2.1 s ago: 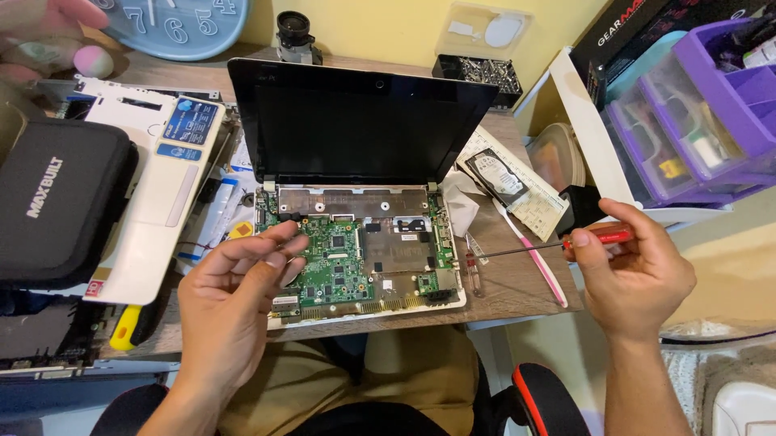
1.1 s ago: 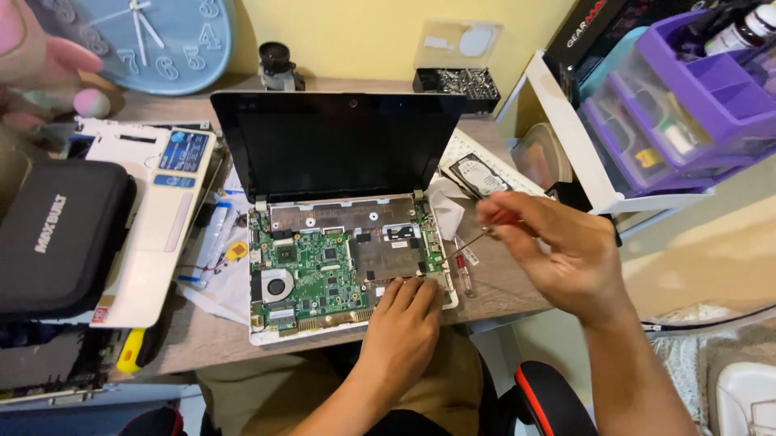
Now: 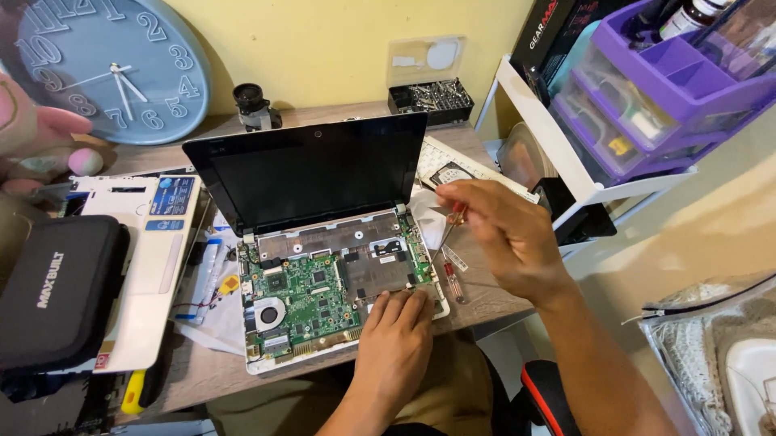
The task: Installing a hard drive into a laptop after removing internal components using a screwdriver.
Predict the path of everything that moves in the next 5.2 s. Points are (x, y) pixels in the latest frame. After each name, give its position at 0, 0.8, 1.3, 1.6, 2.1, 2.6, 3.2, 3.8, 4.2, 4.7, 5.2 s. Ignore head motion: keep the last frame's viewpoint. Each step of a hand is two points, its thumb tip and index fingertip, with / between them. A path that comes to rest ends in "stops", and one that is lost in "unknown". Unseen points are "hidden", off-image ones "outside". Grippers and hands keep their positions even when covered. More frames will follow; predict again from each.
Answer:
long red-handled screwdriver: (453, 222) (462, 223) (469, 233) (471, 229) (464, 226) (458, 229) (461, 228) (469, 228) (464, 244) (459, 247) (547, 271)
left hand: (421, 323)/(430, 295) (451, 245)/(451, 246) (447, 256)/(459, 246) (455, 252)/(450, 258) (452, 248)/(459, 244) (437, 260)/(455, 249) (452, 254)/(458, 241) (463, 255)/(463, 246) (455, 261)/(458, 266) (424, 275)/(430, 256) (363, 380)/(357, 336)
right hand: (472, 210)/(444, 188) (464, 221)/(465, 187) (472, 236)/(467, 200) (448, 242)/(465, 208) (452, 237)/(452, 192) (467, 226)/(458, 199) (461, 234)/(477, 199) (457, 243)/(481, 212) (451, 265)/(461, 241) (454, 246)/(461, 225) (558, 271)/(589, 246)

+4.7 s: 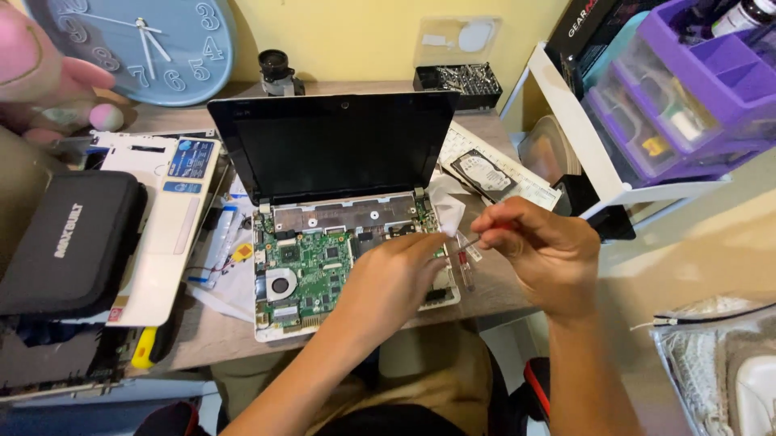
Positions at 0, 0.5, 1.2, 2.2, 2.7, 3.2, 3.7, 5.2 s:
long red-handled screwdriver: (484, 235) (538, 300) (508, 313) (489, 309) (486, 308) (478, 297) stops
left hand: (443, 260)/(450, 242) (371, 359)/(368, 316) (168, 320)/(160, 305) (167, 321)/(141, 316) (169, 314)/(139, 304) (215, 270)/(221, 276) (216, 250)/(216, 222) (187, 340)/(192, 312)
right hand: (478, 234)/(488, 212) (585, 268)/(622, 246) (527, 303)/(542, 315) (494, 299)/(485, 290) (492, 299)/(484, 290) (483, 297)/(482, 288) (482, 299)/(481, 287) (482, 194)/(501, 177)

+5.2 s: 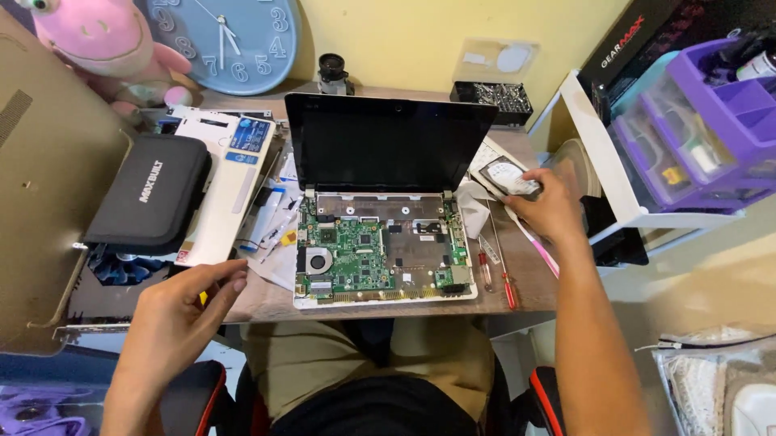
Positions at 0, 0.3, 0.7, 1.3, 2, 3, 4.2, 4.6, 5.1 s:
laptop hard drive with white label: (509, 178) (532, 177) (431, 235) (421, 239) (424, 235) (432, 239) (418, 240) stops
left hand: (241, 288)/(246, 266) (253, 278)/(258, 261) (335, 239)/(344, 226) (372, 246)/(372, 230) (373, 248)/(373, 233) (376, 244)/(381, 226) (376, 231)/(380, 223) (374, 228)/(377, 222) (365, 222)/(373, 216)
right hand: (504, 198)/(524, 185) (531, 207)/(549, 185) (445, 265)/(451, 236) (441, 265)/(443, 246) (445, 256)/(437, 241) (456, 260)/(456, 247) (438, 259)/(441, 247) (437, 256)/(435, 242) (460, 255)/(455, 228)

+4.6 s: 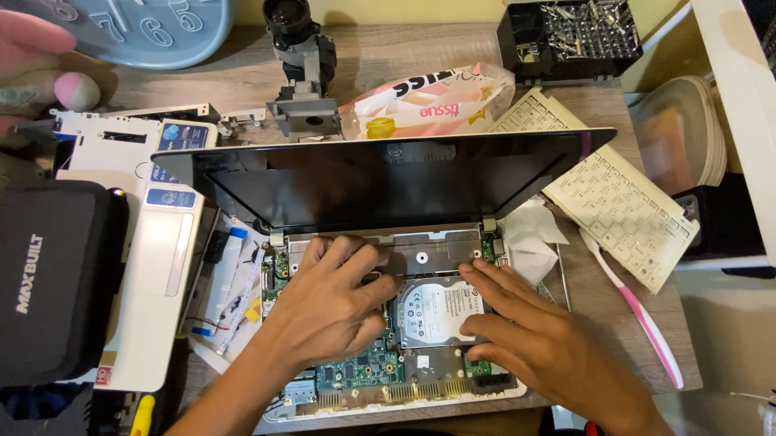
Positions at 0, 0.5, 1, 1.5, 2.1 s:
left hand: (374, 306)/(380, 291) (361, 293)/(373, 283) (359, 288)/(373, 282) (358, 288)/(373, 283) (288, 366)/(308, 360)
right hand: (471, 352)/(468, 333) (506, 348)/(500, 309) (498, 353)/(477, 325) (499, 338)/(483, 316) (491, 387)/(492, 365)

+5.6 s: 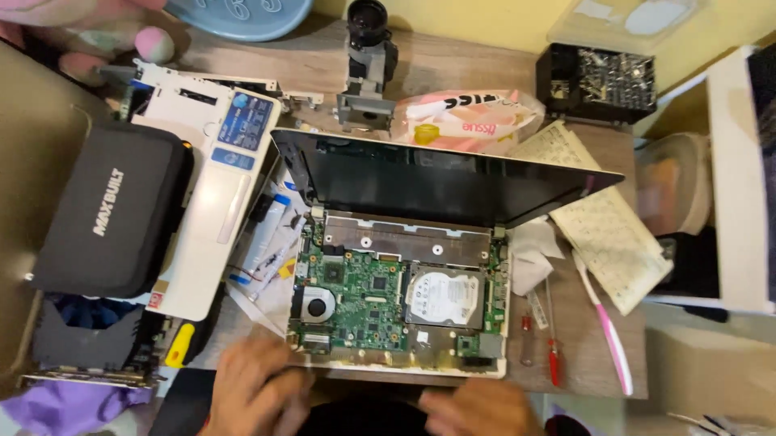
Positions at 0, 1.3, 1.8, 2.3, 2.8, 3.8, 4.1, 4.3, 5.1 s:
left hand: (305, 389)/(304, 377) (317, 304)/(323, 295) (416, 335)/(422, 322) (443, 328)/(454, 303) (447, 326)/(449, 305) (477, 322)/(478, 313) (477, 319)/(472, 310) (471, 318)/(467, 313) (395, 323)/(401, 298)
right hand: (424, 417)/(423, 403) (449, 332)/(442, 310) (483, 333)/(491, 305) (487, 334)/(491, 311) (495, 342)/(498, 309) (501, 338)/(497, 312) (498, 339)/(496, 311) (499, 339)/(496, 311) (471, 332)/(475, 308)

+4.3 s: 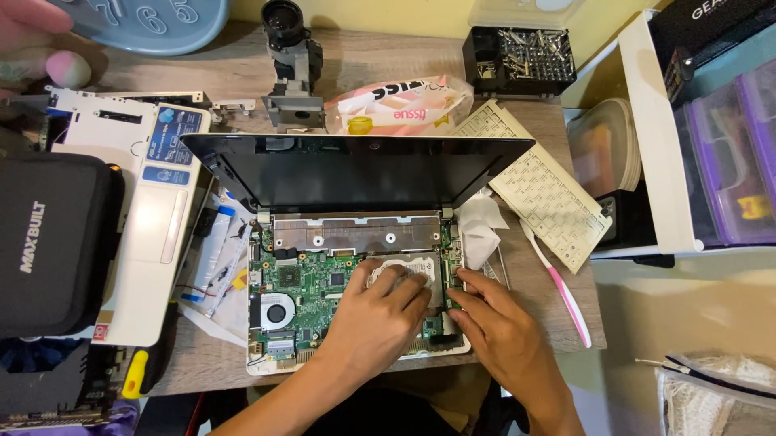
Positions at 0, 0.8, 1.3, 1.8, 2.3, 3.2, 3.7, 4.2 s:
left hand: (426, 298)/(422, 294) (353, 315)/(355, 290) (353, 314)/(353, 289) (354, 313)/(355, 289) (352, 319)/(354, 287) (414, 324)/(422, 308) (189, 305)/(176, 298) (210, 309)/(202, 299)
right hand: (455, 314)/(449, 288) (427, 311)/(429, 288) (418, 314)/(421, 292) (420, 314)/(422, 292) (442, 306)/(434, 291) (506, 291)/(501, 280) (518, 299)/(515, 277) (517, 299)/(516, 280)

